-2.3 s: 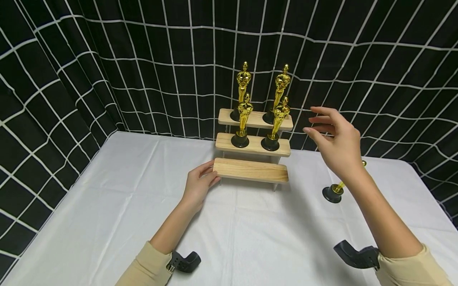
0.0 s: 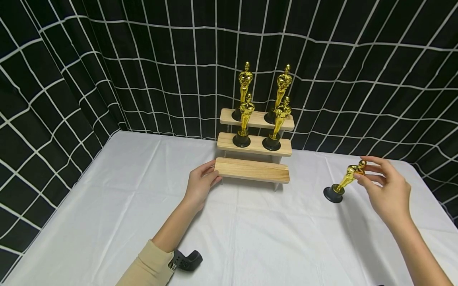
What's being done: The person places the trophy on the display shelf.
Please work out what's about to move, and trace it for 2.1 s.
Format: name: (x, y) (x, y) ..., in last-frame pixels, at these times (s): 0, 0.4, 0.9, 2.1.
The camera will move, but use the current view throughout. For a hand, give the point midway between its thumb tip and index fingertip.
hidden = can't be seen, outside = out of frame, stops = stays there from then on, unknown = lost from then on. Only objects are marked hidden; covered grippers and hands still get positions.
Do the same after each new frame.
gold statuette trophy with black base: (344, 182) (341, 180) (331, 171) (268, 155)
right hand: (358, 164) (356, 161) (345, 152) (282, 134)

